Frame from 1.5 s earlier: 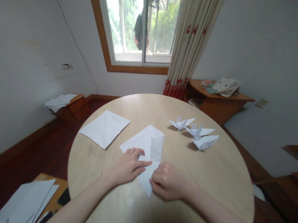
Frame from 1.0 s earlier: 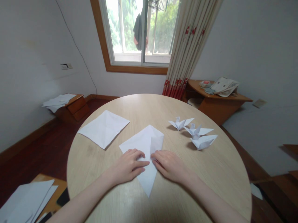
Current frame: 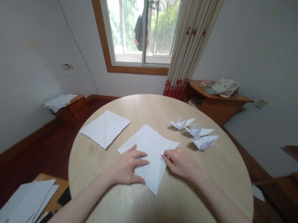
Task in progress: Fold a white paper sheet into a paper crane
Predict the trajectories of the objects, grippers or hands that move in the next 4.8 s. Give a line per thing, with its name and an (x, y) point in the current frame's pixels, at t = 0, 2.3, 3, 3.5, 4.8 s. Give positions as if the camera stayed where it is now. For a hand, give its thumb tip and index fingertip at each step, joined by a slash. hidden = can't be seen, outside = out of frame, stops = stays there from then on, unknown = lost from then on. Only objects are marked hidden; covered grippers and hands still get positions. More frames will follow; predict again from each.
white square paper sheet: (149, 155) (145, 166) (145, 167) (146, 165) (144, 168)
left hand: (146, 186)/(150, 164) (136, 196)/(153, 189) (143, 187)/(137, 194) (143, 173)/(138, 180) (152, 180)/(147, 178)
right hand: (163, 155)/(168, 162) (167, 192)/(161, 186) (170, 195)/(163, 192) (174, 191)/(168, 198) (174, 182)/(169, 186)

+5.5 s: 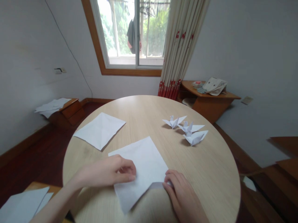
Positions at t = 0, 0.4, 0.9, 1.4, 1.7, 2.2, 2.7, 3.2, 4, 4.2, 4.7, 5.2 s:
white square paper sheet: (137, 168) (139, 171) (138, 172) (139, 171) (138, 172) (139, 171) (141, 173) (139, 172) (139, 174) (137, 180) stops
left hand: (134, 178)/(134, 183) (104, 220)/(128, 185) (118, 205)/(125, 196) (122, 195)/(118, 206) (120, 187)/(113, 203) (130, 193)/(132, 177) (153, 169)/(143, 172) (157, 187)/(141, 179) (148, 187)/(145, 181) (148, 190)/(143, 186) (148, 190)/(144, 184) (148, 187)/(144, 184)
right hand: (168, 181)/(165, 185) (157, 191)/(148, 189) (150, 193)/(145, 202) (152, 190)/(151, 199) (159, 184)/(155, 189) (157, 184)/(155, 189) (156, 183)/(154, 186) (157, 184)/(154, 188) (159, 181)/(157, 186) (160, 181)/(158, 187) (157, 183)/(158, 186) (159, 181)/(159, 186)

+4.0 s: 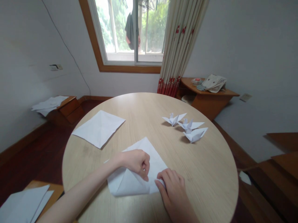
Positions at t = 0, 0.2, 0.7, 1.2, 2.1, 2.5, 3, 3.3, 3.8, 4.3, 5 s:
white square paper sheet: (139, 172) (137, 177) stops
right hand: (159, 178)/(157, 183) (160, 178)/(159, 184) (158, 179)/(158, 183) (159, 177)/(159, 183) (159, 174)/(159, 179) (159, 174)/(159, 179) (161, 178)/(160, 177) (162, 186)/(163, 191) (157, 193)/(156, 206) (163, 187)/(163, 201) (175, 181)/(179, 194)

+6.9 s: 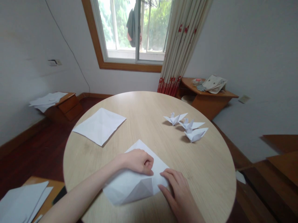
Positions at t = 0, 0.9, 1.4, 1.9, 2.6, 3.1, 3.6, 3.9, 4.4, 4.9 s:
white square paper sheet: (138, 175) (143, 173) (145, 169) (145, 168) (150, 166) (150, 165) (150, 164) (151, 164) (152, 159) (149, 157)
left hand: (151, 175)/(147, 171) (152, 179)/(148, 167) (146, 188)/(147, 181) (148, 214)/(148, 194) (150, 198)/(152, 182) (151, 196)/(152, 184) (139, 197)/(141, 192) (138, 196)/(139, 198) (138, 186)/(138, 193) (139, 182)/(140, 186)
right hand: (162, 183)/(161, 176) (169, 192)/(157, 183) (168, 195)/(156, 182) (168, 195)/(156, 180) (174, 197)/(156, 189) (178, 194)/(165, 187) (171, 176)/(171, 180) (174, 169)/(181, 181) (170, 154)/(176, 164) (158, 157)/(155, 152)

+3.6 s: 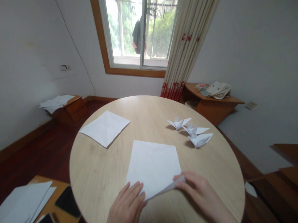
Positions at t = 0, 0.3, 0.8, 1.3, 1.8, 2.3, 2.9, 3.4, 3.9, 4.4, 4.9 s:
white square paper sheet: (154, 167) (155, 168) (155, 163) (152, 160) (151, 161) (151, 161) (150, 161) (149, 161) (149, 161) stops
left hand: (143, 200)/(145, 196) (141, 199)/(143, 202) (142, 189)/(141, 197) (143, 186)/(143, 190) (146, 191)/(150, 194) (152, 189)/(156, 177) (156, 193)/(157, 177) stops
right hand: (175, 180)/(175, 185) (179, 174)/(185, 186) (174, 158)/(180, 169) (162, 161)/(158, 155) (155, 164)/(156, 166) (156, 166)/(157, 167) (155, 165)/(156, 166) (156, 164)/(155, 167) (155, 165)/(155, 167) (155, 165)/(153, 168) (155, 166)/(153, 171)

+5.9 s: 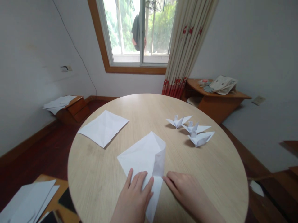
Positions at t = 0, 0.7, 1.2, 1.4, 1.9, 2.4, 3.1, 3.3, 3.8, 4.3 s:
left hand: (149, 188)/(154, 179) (141, 188)/(153, 179) (138, 190)/(152, 179) (141, 189)/(152, 179) (134, 192)/(152, 179) (134, 191)/(152, 179) (136, 190)/(152, 179) (140, 190)/(153, 179) (143, 191)/(152, 180) (143, 190)/(150, 179)
right hand: (165, 176)/(171, 188) (164, 183)/(166, 194) (161, 192)/(164, 207) (160, 200)/(161, 215) (156, 211)/outside (154, 219)/outside (153, 212)/(156, 221) (158, 203)/(154, 208) (166, 184)/(149, 174) (171, 180)/(163, 172)

